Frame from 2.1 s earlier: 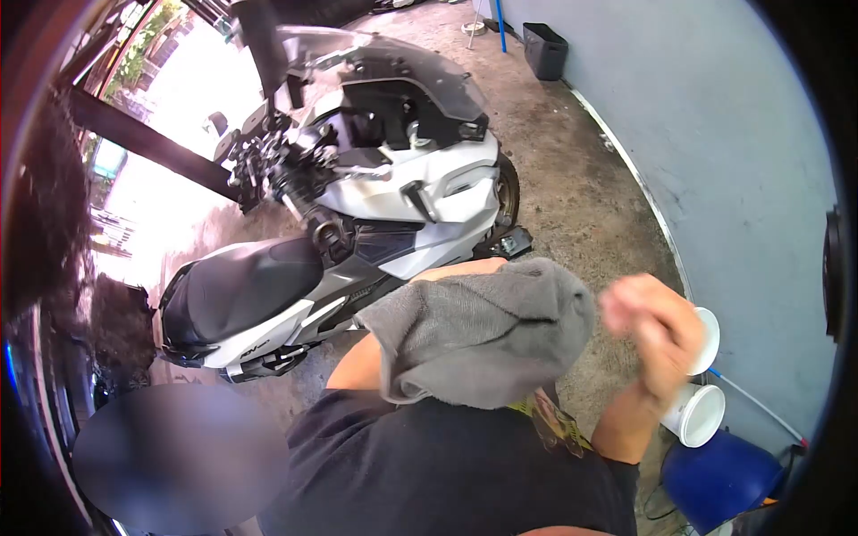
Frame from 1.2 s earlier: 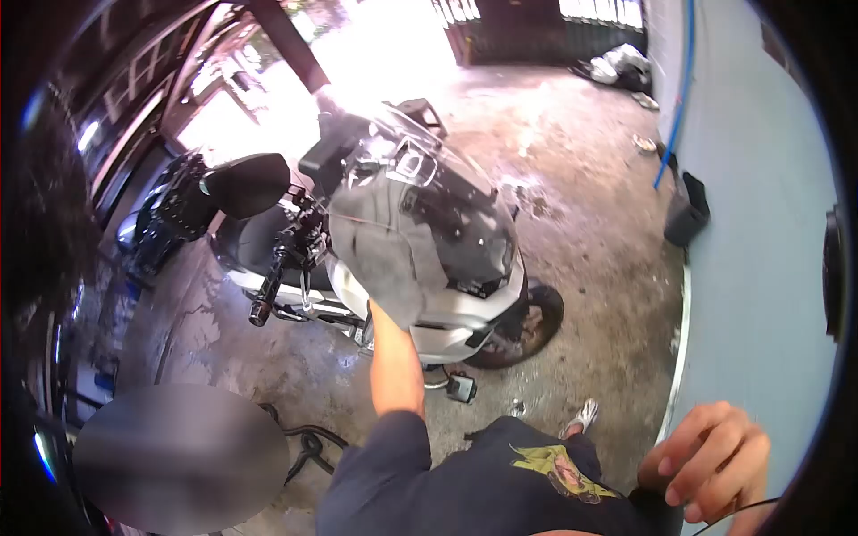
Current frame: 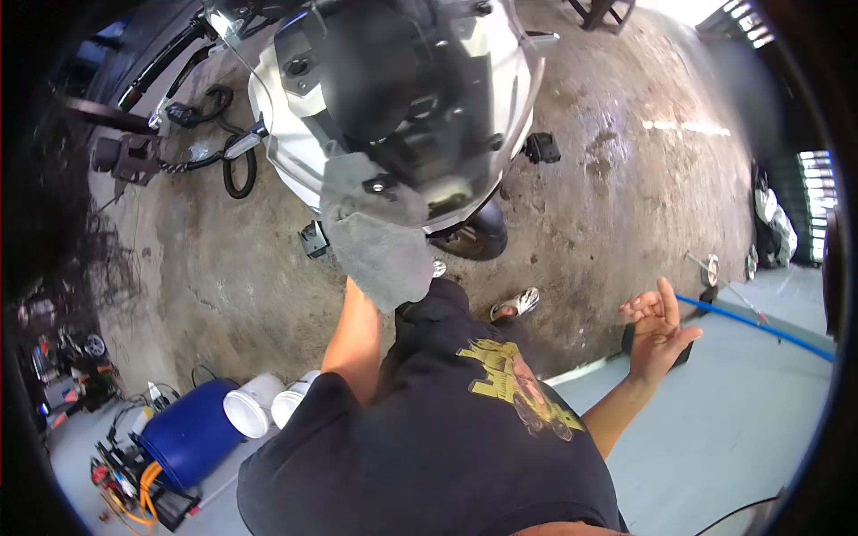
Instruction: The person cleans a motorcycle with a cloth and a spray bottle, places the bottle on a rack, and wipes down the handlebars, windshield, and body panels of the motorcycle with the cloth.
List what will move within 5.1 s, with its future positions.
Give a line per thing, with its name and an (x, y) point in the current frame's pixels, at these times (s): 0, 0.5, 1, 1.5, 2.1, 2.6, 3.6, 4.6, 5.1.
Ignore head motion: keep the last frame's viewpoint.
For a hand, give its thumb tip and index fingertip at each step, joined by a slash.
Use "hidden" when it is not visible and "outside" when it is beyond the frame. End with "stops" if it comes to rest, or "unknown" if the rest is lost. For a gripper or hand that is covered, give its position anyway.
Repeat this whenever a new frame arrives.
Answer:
gray microfiber cloth: hidden (466, 233) (484, 241) (555, 35) (478, 96) (474, 50) outside (647, 96) (634, 58)
right hand: (703, 334)/(661, 277) (726, 290)/(694, 268) (675, 220)/(643, 216) (572, 8)/(535, 14) (478, 28)/(447, 55) (490, 38)/(463, 53) outside (684, 61)/(660, 55) (695, 94)/(667, 59)

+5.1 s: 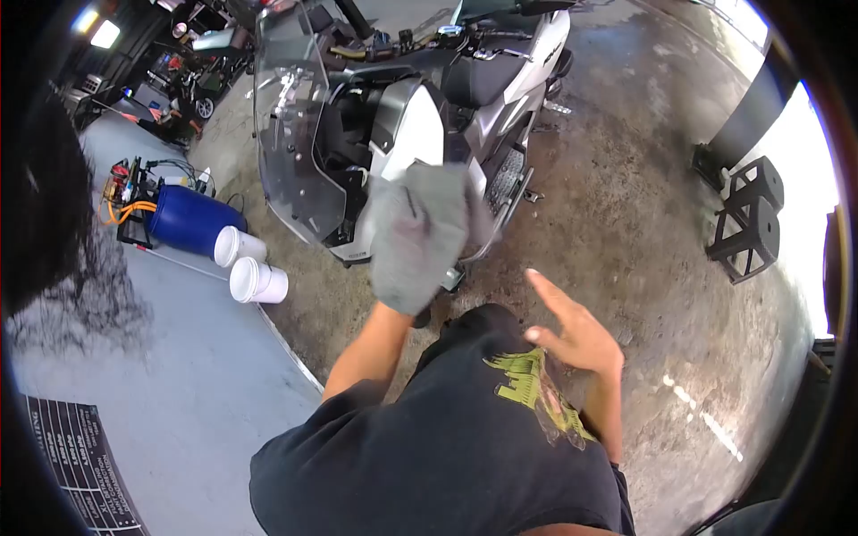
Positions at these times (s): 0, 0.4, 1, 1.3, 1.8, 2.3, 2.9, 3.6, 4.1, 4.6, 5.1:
gray microfiber cloth: (418, 230) (411, 135) (412, 124) (510, 156) (549, 200) (414, 224) (458, 188) (470, 192) (476, 169) (482, 143) (555, 65)
left hand: (451, 208)/(447, 183) (438, 134)/(423, 109) (445, 108)/(443, 109) (494, 129)/(501, 136) (518, 193)/(527, 184) (420, 191)/(404, 197) (477, 187)/(449, 183) (478, 209)/(473, 202) (472, 254)/(469, 252) (507, 156)/(507, 157) (549, 70)/(547, 66)
right hand: (529, 338)/(533, 276) (598, 285)/(605, 243) (540, 50)/(539, 48) (514, 32)/(513, 33) (540, 55)/(549, 64) (548, 89)/(528, 86) (577, 119)/(571, 127) (637, 201)/(635, 212) (655, 220)/(654, 223) (660, 210)/(657, 218) (684, 191)/(682, 200)

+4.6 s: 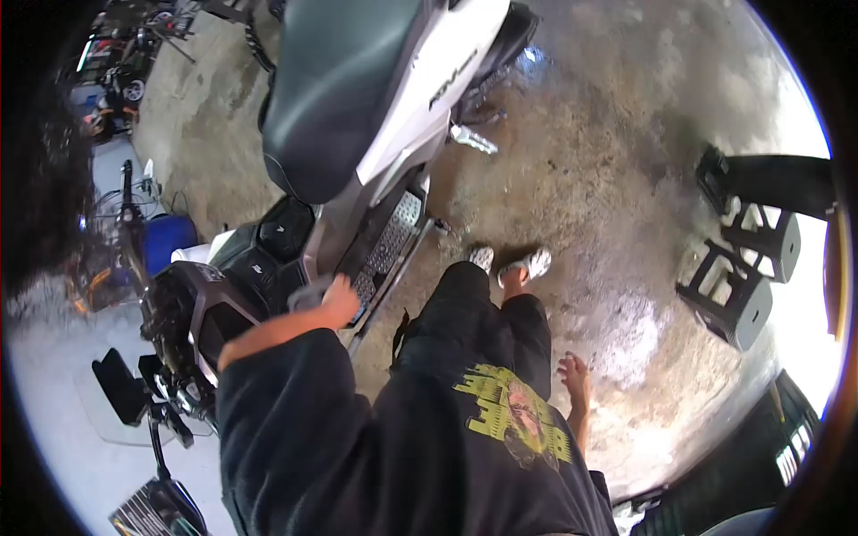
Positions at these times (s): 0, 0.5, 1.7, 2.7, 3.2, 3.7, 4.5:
gray microfiber cloth: (314, 295) (449, 85) (405, 149) (513, 134) (565, 132) outside hidden
left hand: (348, 306)/(351, 299) (429, 108)/(431, 91) (392, 166)/(394, 157) (484, 97)/(482, 94) (567, 123)/(561, 126) outside unknown
right hand: (571, 355)/(568, 351) (620, 343)/(617, 338) (597, 336)/(594, 334) (663, 211)/(655, 211) (760, 159)/(753, 162) (728, 46)/(730, 53) unknown

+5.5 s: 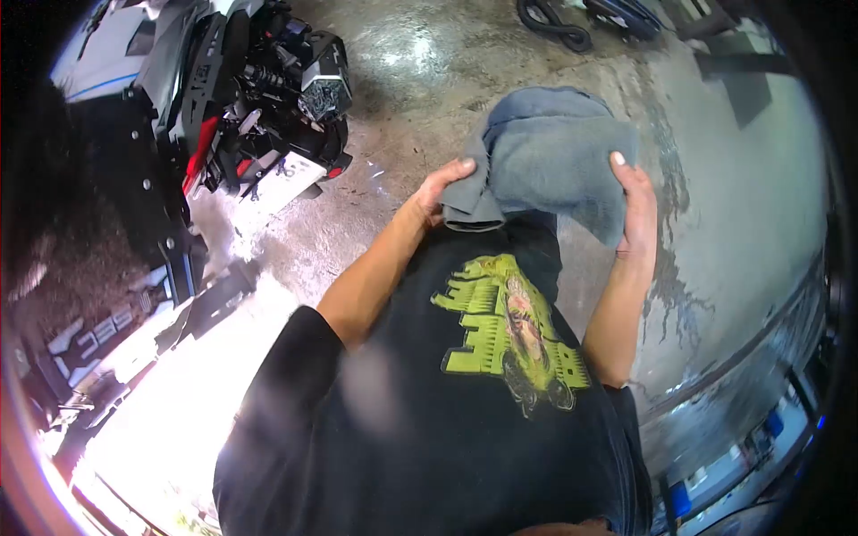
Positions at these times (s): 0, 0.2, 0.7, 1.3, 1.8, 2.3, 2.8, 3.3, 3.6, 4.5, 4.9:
gray microfiber cloth: (543, 161) (502, 106) (349, 195) (364, 156) (344, 87) (220, 5) outside outside (244, 9) hidden hidden
left hand: (453, 154)/(483, 167) (448, 130)/(477, 128) (341, 199)/(338, 197) (350, 159)/(347, 158) (351, 76)/(355, 82) (233, 12)/outside outside outside (249, 8)/(255, 11) unknown
right hand: (617, 156)/(601, 154) (530, 106)/(544, 113) (534, 169)/(532, 155) (514, 137)/(516, 138) (526, 104)/(525, 102) (531, 33)/(528, 37) (547, 51)/(549, 59) outside outside outside outside

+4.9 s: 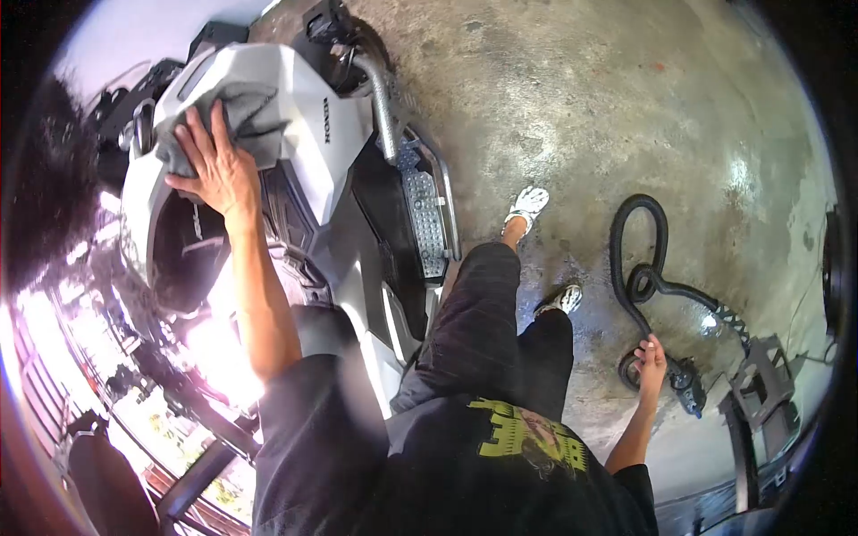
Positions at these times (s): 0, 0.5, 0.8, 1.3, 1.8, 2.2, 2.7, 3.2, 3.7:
gray microfiber cloth: (225, 127) (252, 85) (301, 77) (336, 155) (500, 188) (637, 157) (590, 153) (763, 75) (792, 395)
left hand: (229, 147)/(218, 100) (280, 82)/(267, 57) (311, 83)/(302, 57) (359, 177)/(356, 167) (536, 224)/(531, 218) (647, 148)/(636, 144) (601, 139)/(592, 140) unknown
right hand: (650, 342)/(649, 334) (615, 355)/(616, 348) (623, 344)/(622, 339) (604, 373)/(602, 367) (582, 405)/(582, 394) (645, 355)/(636, 347) (811, 255)/(806, 257) (740, 366)/(729, 361) (769, 408)/(763, 399)

